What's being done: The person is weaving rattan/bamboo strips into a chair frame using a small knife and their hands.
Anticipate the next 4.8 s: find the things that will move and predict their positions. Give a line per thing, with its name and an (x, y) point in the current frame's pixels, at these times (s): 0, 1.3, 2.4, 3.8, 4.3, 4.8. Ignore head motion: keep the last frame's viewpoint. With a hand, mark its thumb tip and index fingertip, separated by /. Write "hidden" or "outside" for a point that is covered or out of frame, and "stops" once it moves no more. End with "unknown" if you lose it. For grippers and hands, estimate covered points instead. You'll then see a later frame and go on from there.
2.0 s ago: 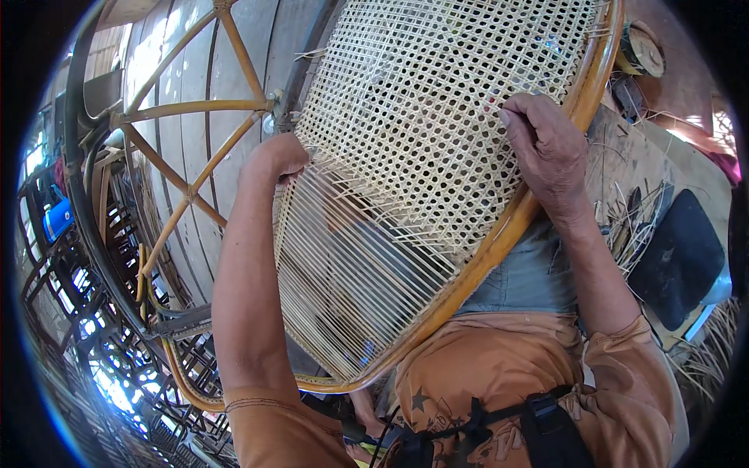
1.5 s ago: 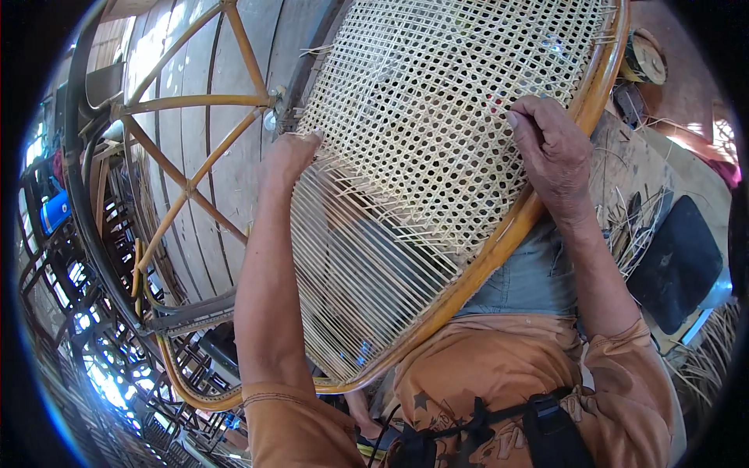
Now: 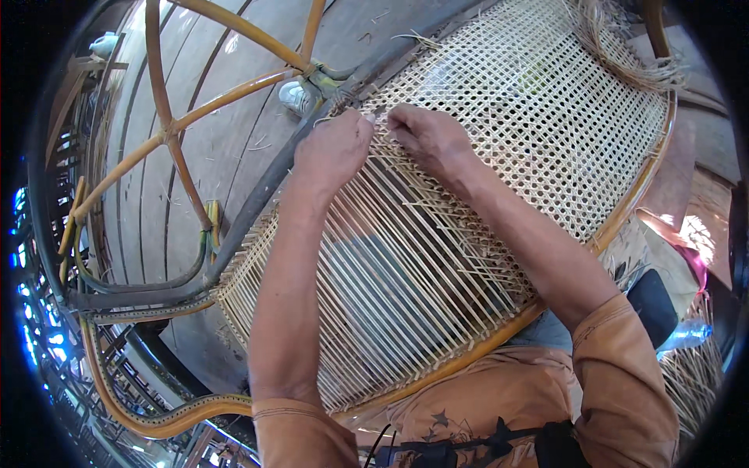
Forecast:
small knife with dark handle: (377, 113) hidden hidden (376, 144) (371, 149) (377, 147)
left hand: (368, 122)/(354, 135) (372, 118)/(370, 114) (384, 127)/(370, 113) (351, 148)/(346, 154) (363, 150)/(344, 157) (371, 150)/(354, 160)
right hand: (396, 133)/(395, 127) (421, 155)/(419, 148) (414, 141)/(418, 145) (416, 141)/(415, 143) (411, 143)/(407, 146) (411, 145)/(410, 143)

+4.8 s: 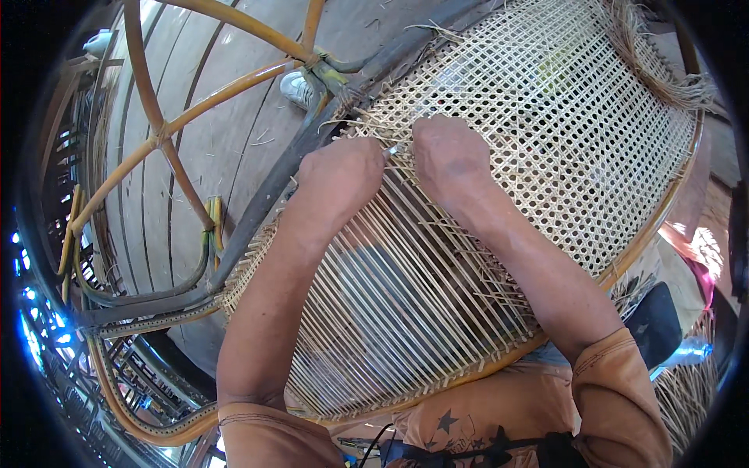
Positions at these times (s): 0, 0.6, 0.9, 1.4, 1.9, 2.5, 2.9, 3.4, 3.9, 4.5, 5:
small knife with dark handle: (389, 152) (387, 153) (387, 152) (392, 153) (368, 139) (431, 145) (492, 157) (521, 162) (465, 151) (454, 154) (436, 150)
left hand: (383, 157)/(364, 166) (387, 156)/(367, 167) (388, 156)/(370, 164) (389, 159)/(373, 169) (371, 147)/(362, 148) (354, 128)/(357, 133) (428, 109)/(429, 119) (376, 144)/(388, 131) (374, 143)/(375, 137) (376, 142)/(380, 138) (388, 156)/(391, 150)
right hand: (426, 151)/(426, 148) (428, 147)/(424, 146) (418, 142)/(407, 135) (422, 142)/(413, 134) (433, 122)/(416, 110) (608, 187)/(605, 178) (504, 203)/(508, 199) (524, 195)/(526, 193) (482, 174)/(487, 163) (475, 167)/(466, 151) (458, 166)/(446, 148)

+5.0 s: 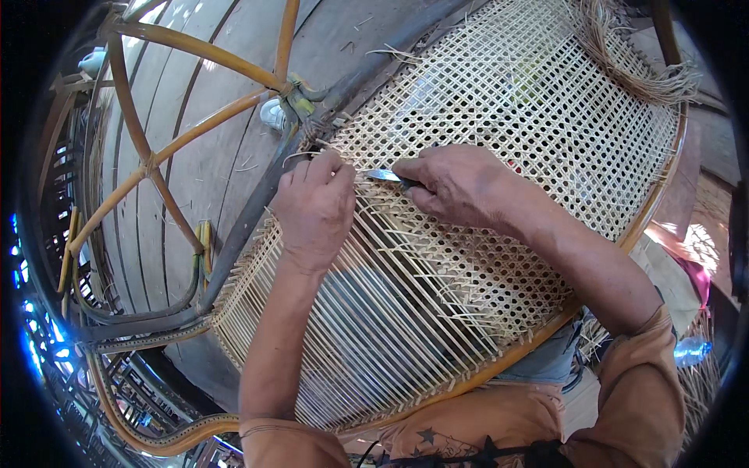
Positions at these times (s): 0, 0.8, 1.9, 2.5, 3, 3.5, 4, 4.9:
small knife with dark handle: (396, 178) (390, 189) (381, 178) (519, 266) (469, 361) (491, 343) (492, 352) (452, 136)
left hand: (350, 186)/(352, 181) (351, 182)/(347, 184) (352, 181)/(352, 182) (380, 288)/(384, 276) (462, 338)/(490, 341) (509, 352)/(502, 347) (509, 363)/(506, 359) (537, 78)/(535, 67)
right hand: (417, 193)/(407, 175) (422, 216)/(413, 190) (410, 202)/(413, 191) (513, 299)/(527, 263) (550, 324)/(553, 306) (618, 77)/(612, 70) (585, 48)/(579, 42) (583, 48)/(582, 44)

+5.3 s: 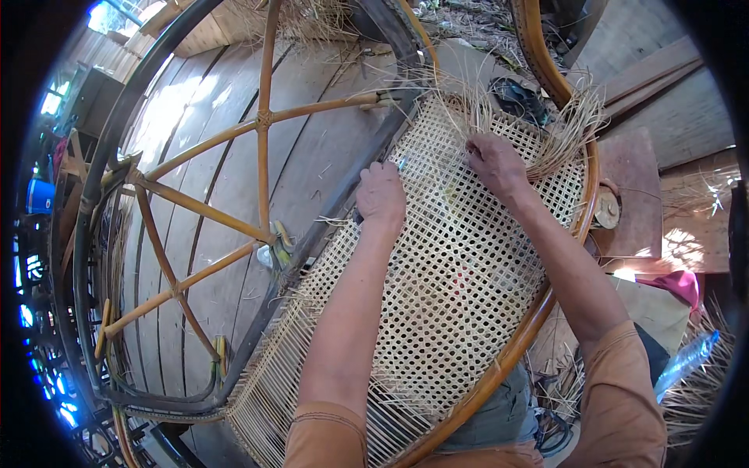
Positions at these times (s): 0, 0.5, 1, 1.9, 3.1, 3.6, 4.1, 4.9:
small knife with dark handle: (359, 214) (393, 337) (394, 457) (342, 342) (526, 412) (486, 433) (425, 328) (450, 200)
thin rattan strip: (431, 158) (485, 243) (541, 363) (447, 321) (537, 437) hidden hidden hidden
left hand: (391, 176)/(388, 172) (410, 337)/(407, 340) (411, 457)/(403, 454) (354, 350)/(339, 348) (528, 422)/(523, 410) (499, 443)/(501, 440) (455, 310)/(454, 313) (460, 166)/(460, 174)
right hand: (469, 153)/(474, 146) (462, 291)/(462, 283) (508, 369)/(500, 373) (542, 285)/(544, 279) (538, 466)/(541, 461) (530, 224)/(531, 221) (478, 171)/(473, 167) (486, 165)/(488, 156)

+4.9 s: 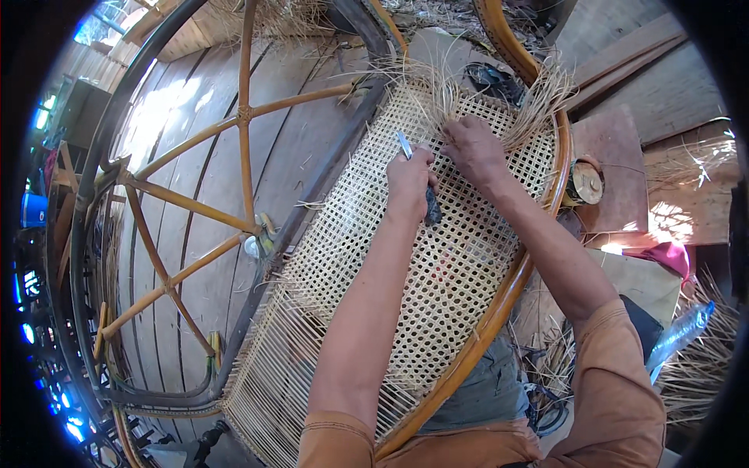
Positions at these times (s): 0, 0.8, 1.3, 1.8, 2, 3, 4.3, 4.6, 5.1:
small knife with dark handle: (418, 178) (300, 214) (329, 392) (384, 385) hidden hidden (377, 455) (342, 466) (442, 445)
thin rattan strip: hidden (378, 160) (384, 352) (527, 413) (547, 322) (449, 267) (507, 408) (502, 412) (493, 420)
round metal disc: (549, 416) (549, 416) (549, 416) (549, 416) (549, 416) (549, 416) (549, 416) (549, 416) (565, 427)
left hand: (425, 145)/(427, 153) (296, 182)/(304, 183) (328, 373)/(329, 370) (395, 390)/(385, 384) (342, 369)/(337, 371) (284, 316)/(281, 310) (395, 459)/(394, 458) (367, 461)/(368, 460) (460, 445)/(463, 441)
right hand: (452, 142)/(454, 134) (448, 143)/(451, 143) (358, 365)/(354, 354) (407, 365)/(400, 358) (497, 283)/(491, 283) (576, 223)/(580, 219) (590, 344)/(584, 348) (610, 370)/(607, 373) (579, 415)/(583, 412)

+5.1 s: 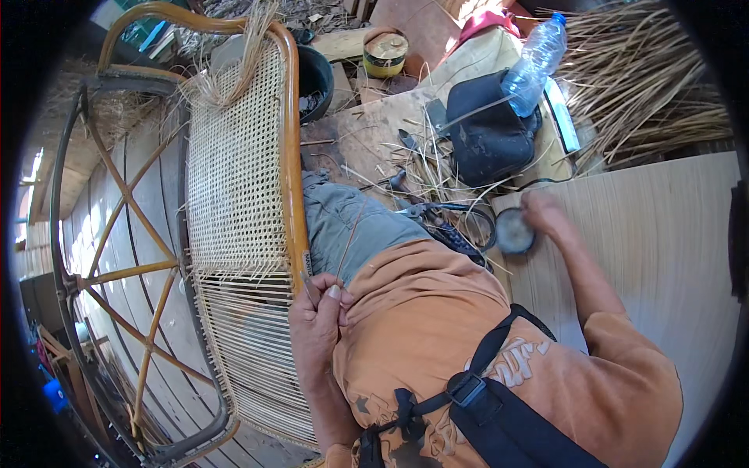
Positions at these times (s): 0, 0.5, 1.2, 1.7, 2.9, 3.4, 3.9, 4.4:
small knife with dark handle: (315, 295) (315, 301) (300, 325) (297, 332) (303, 326) (311, 322) (313, 316) (305, 314)
thin rattan strip: (349, 246) (344, 250) (239, 217) (252, 227) (201, 198) (273, 229) (284, 245) (271, 248)
round metal disc: (513, 230) (340, 257) (276, 286) (273, 295) (295, 288) (304, 282) (296, 279) (282, 279)
metal pliers: (424, 209) (424, 209) (424, 209) (427, 186) (429, 187) (422, 185) stops
left hand: (335, 287)/(339, 283) (334, 281)/(338, 300) (279, 290)/(283, 297) (281, 297)/(281, 302) (294, 302)/(296, 298) (302, 296)/(307, 295) (303, 288)/(313, 295) (297, 285)/(308, 293)
right hand: (525, 213)/(528, 208) (370, 241)/(366, 235) (455, 207)/(451, 205) (463, 200)/(458, 188) (468, 201)/(466, 199) (466, 218)/(465, 212) (479, 198)/(480, 196) (451, 171)/(444, 161)

